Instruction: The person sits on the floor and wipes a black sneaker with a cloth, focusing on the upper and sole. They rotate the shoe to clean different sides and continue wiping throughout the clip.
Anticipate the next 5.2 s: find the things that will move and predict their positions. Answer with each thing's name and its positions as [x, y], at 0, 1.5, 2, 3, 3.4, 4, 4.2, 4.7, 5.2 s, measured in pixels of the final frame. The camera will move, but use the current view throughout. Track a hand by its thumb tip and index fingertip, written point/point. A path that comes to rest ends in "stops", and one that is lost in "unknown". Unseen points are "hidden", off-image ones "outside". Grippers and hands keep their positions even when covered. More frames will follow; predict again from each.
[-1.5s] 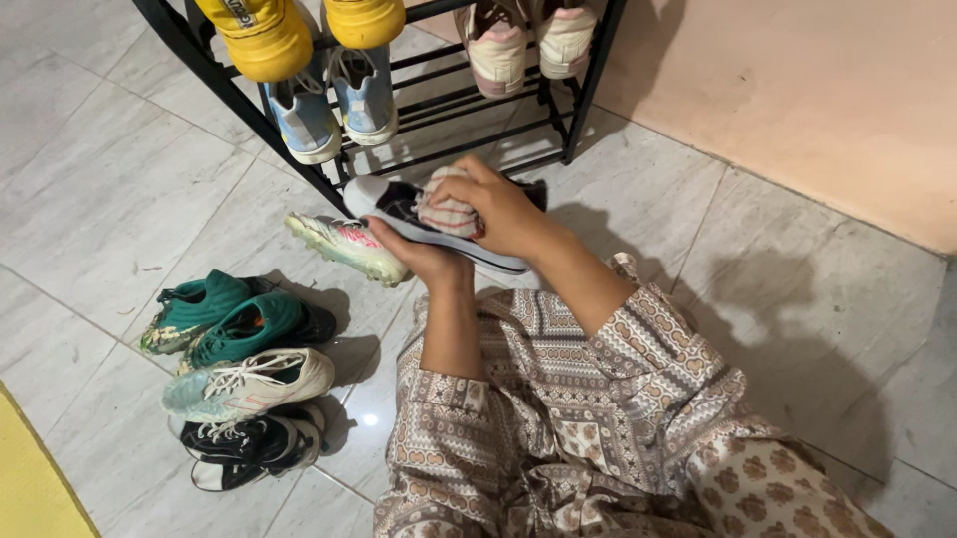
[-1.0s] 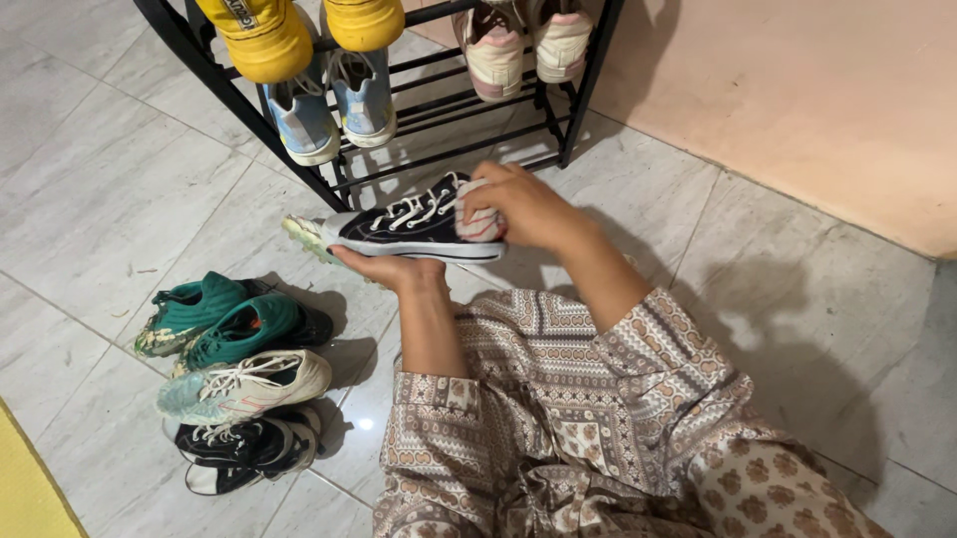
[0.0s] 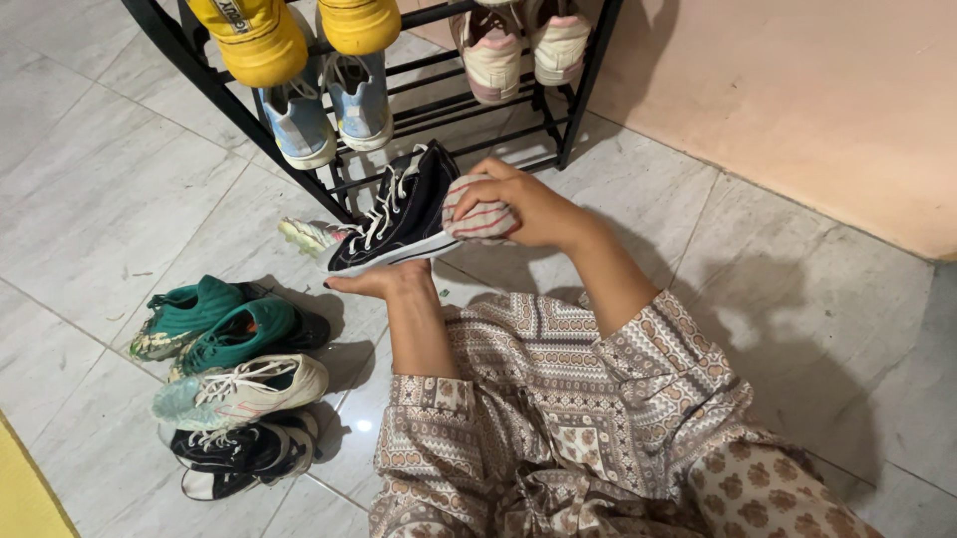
black sneaker with white laces: [404, 214] [412, 228] stops
red-striped cloth: [477, 208] [469, 226] [491, 177] [497, 226] [491, 171] [454, 219] [480, 225] [487, 170] [448, 221]
left hand: [328, 280]/[349, 227] [346, 236]/[366, 199] [363, 219]/[364, 212] [336, 237]/[350, 199] [360, 228]/[369, 201] [364, 234]/[381, 199] [345, 240]/[357, 204] [359, 234]/[368, 203] [373, 234]/[393, 199]
right hand: [489, 243]/[458, 218] [494, 247]/[459, 232] [489, 206]/[475, 165] [520, 245]/[489, 228] [483, 195]/[473, 158] [469, 246]/[437, 216] [497, 249]/[463, 226] [476, 197]/[469, 157] [461, 245]/[432, 213]

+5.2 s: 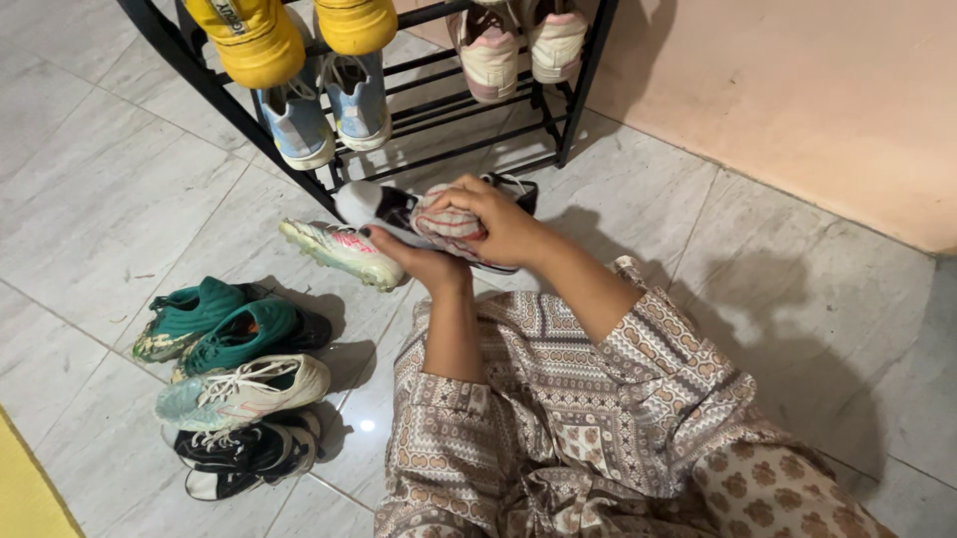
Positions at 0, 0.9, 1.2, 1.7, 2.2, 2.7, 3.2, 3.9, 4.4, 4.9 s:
black sneaker with white laces: [416, 221] [418, 218] [412, 225] [461, 226] [404, 225] [410, 224] [448, 229] [402, 231] [444, 228] [384, 237]
red-striped cloth: [447, 218] [515, 177] [481, 247] [469, 163] [456, 210] [502, 164] [458, 179] [502, 182] [462, 179] [477, 217]
left hand: [372, 231]/[392, 196] [341, 226]/[360, 193] [347, 222]/[356, 203] [404, 201]/[412, 180] [340, 235]/[356, 206] [339, 229]/[355, 198] [390, 209]/[399, 186] [331, 240]/[345, 207] [385, 218]/[388, 197] [314, 257]/[324, 219]
right hand: [460, 242]/[431, 210] [510, 204]/[493, 168] [494, 274]/[455, 249] [451, 186]/[451, 148] [467, 235]/[443, 210] [491, 197]/[482, 156] [456, 212]/[440, 171] [495, 212]/[484, 177] [457, 211]/[443, 176] [495, 244]/[470, 218]

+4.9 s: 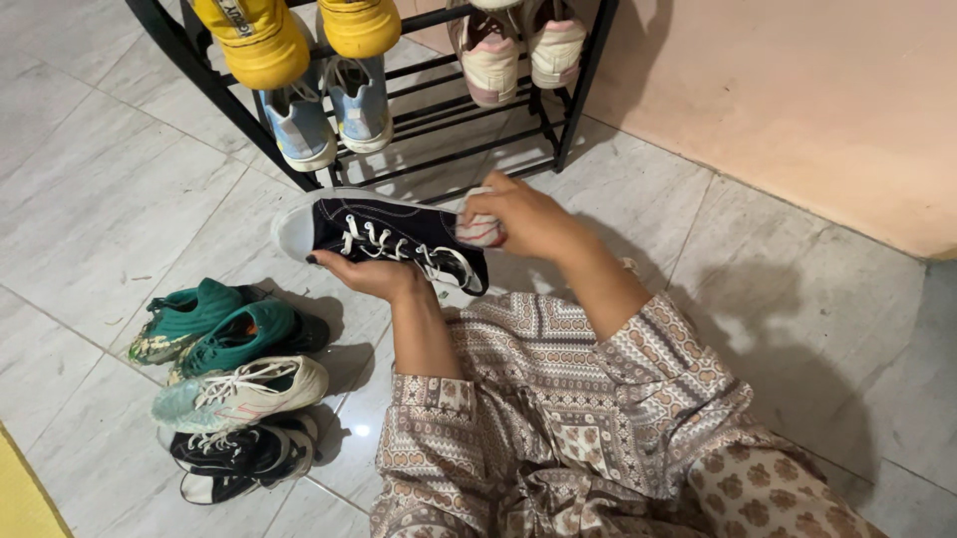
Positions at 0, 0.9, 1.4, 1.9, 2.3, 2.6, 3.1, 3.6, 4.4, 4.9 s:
black sneaker with white laces: [386, 239] [438, 230] [390, 241] [458, 224] [466, 231] [417, 235] [389, 239] [480, 237] [386, 241] [483, 235]
red-striped cloth: [478, 220] [459, 186] [485, 219] [505, 165] [489, 163] [466, 197] [511, 186] [484, 166] [508, 215] [502, 169]
left hand: [316, 257]/[326, 220] [375, 219]/[389, 197] [317, 264]/[333, 225] [414, 203]/[408, 183] [421, 205]/[425, 181] [347, 236]/[368, 202] [318, 256]/[336, 215] [438, 203]/[435, 193] [312, 263]/[327, 223] [444, 203]/[440, 184]
right hand: [497, 247]/[472, 221] [461, 218]/[446, 181] [503, 248]/[476, 224] [475, 187]/[486, 151] [464, 193]/[465, 149] [458, 227]/[450, 186] [512, 216]/[495, 180] [462, 189]/[467, 148] [514, 236]/[494, 205] [475, 185]/[492, 150]

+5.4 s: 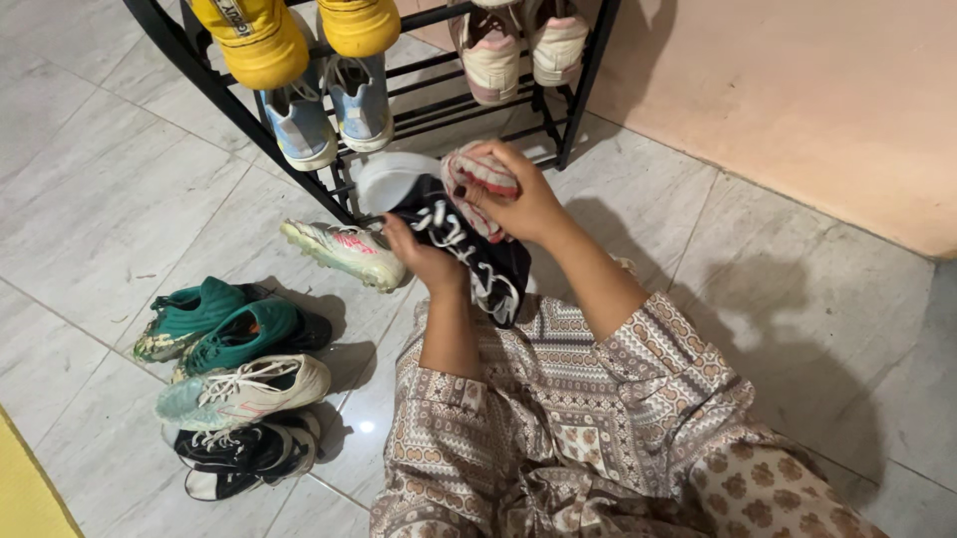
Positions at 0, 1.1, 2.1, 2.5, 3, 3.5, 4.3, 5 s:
black sneaker with white laces: [447, 230] [476, 232] [410, 230] [440, 228] [385, 241] [435, 226] [390, 238] [486, 243]
red-striped cloth: [478, 187] [501, 158] [507, 158] [457, 180] [468, 235] [488, 164] [480, 238] [481, 173]
left hand: [383, 219]/[396, 195] [435, 202]/[439, 185] [343, 234]/[359, 203] [385, 217]/[389, 193] [314, 268]/[332, 225] [373, 232]/[363, 212] [320, 262]/[335, 221] [455, 200]/[447, 185]
right hand: [459, 194]/[469, 160] [476, 174]/[486, 141] [492, 185]/[490, 148] [455, 210]/[450, 161] [490, 261]/[455, 239] [469, 184]/[476, 149] [503, 258]/[469, 242] [457, 194]/[465, 162]

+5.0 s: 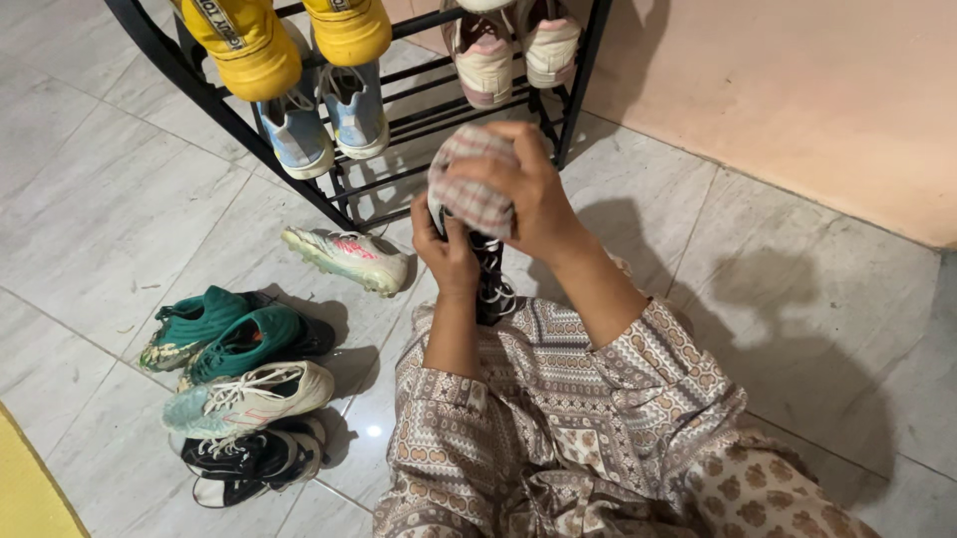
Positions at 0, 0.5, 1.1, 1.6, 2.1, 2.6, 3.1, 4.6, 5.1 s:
black sneaker with white laces: [481, 248] [441, 233] [387, 244] [434, 237] [387, 242] [421, 229] [415, 233] [407, 235] [399, 233]
red-striped cloth: [473, 179] [472, 191] [508, 183] [441, 188] [455, 237] [502, 155] [441, 207] [442, 217] [505, 179]
left hand: [450, 206]/[441, 191] [377, 228]/[391, 200] [315, 266]/[328, 226] [376, 238]/[379, 210] [321, 273]/[331, 233] [359, 244]/[353, 226] [366, 247]/[372, 221] [348, 252]/[354, 229] [332, 253]/[330, 241]
right hand: [450, 200]/[456, 169] [456, 196]/[461, 162] [502, 208]/[487, 165] [435, 215]/[431, 174] [480, 261]/[444, 242] [492, 183]/[492, 142] [455, 229]/[430, 201] [464, 243]/[430, 212] [491, 204]/[486, 173]

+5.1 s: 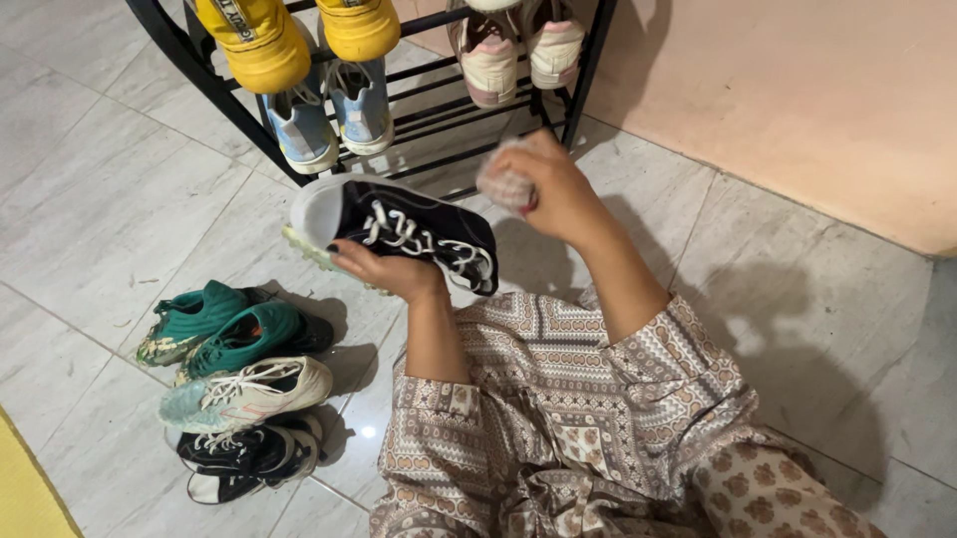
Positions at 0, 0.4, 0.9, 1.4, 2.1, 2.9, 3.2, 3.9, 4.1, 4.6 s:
black sneaker with white laces: [401, 232] [465, 231] [398, 233] [389, 230] [431, 216] [451, 236] [442, 236] [408, 224] [429, 232] [435, 235]
red-striped cloth: [507, 178] [480, 162] [445, 217] [499, 185] [497, 183] [460, 183] [440, 218] [509, 207] [485, 170] [446, 214]
left hand: [334, 251]/[333, 240] [417, 222]/[409, 201] [339, 254]/[343, 227] [322, 260]/[319, 249] [354, 222]/[357, 194] [413, 204]/[380, 193] [382, 218]/[367, 207] [322, 248]/[319, 238] [367, 227]/[355, 218] [375, 229]/[379, 218]
right hand: [493, 202]/[489, 171] [459, 188]/[469, 147] [464, 239]/[431, 215] [485, 221]/[483, 186] [493, 222]/[480, 192] [450, 196]/[449, 162] [447, 238]/[426, 204] [520, 223]/[499, 196] [469, 200]/[468, 162] [453, 244]/[434, 212]

